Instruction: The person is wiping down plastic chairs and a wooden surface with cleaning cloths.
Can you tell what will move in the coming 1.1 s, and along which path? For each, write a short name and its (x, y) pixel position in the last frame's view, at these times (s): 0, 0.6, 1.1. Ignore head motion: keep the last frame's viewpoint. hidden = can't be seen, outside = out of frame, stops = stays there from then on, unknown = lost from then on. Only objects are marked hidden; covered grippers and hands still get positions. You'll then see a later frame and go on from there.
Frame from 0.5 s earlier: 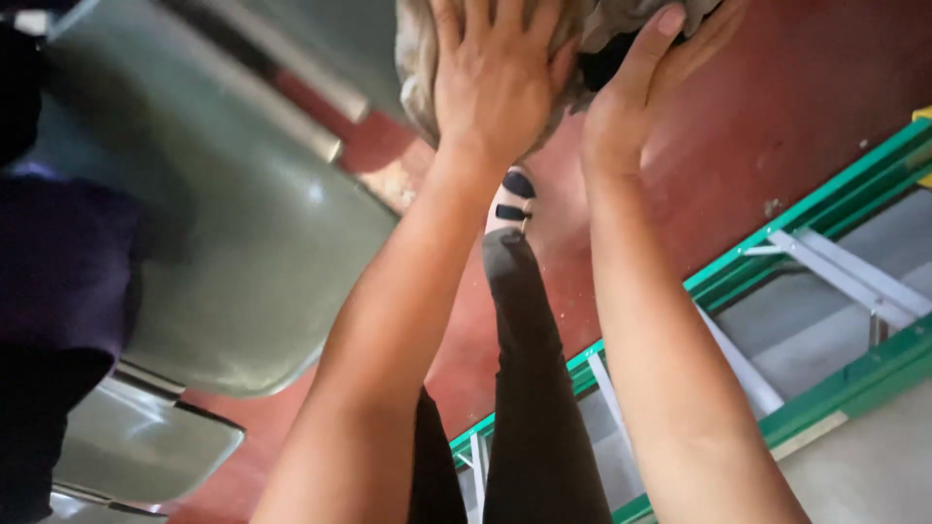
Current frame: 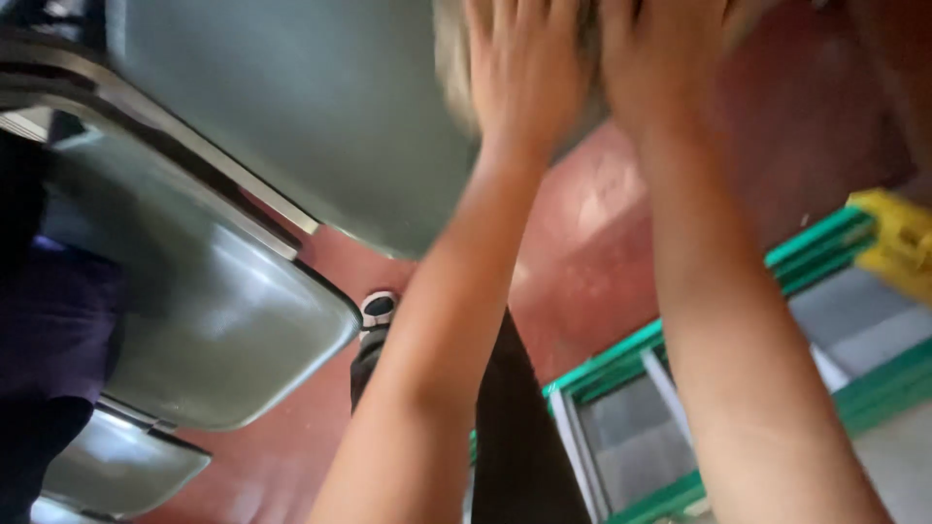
beige cleaning cloth: (501, 32) (491, 21) outside
black and gray cleaning cloth: (683, 5) outside (588, 43)

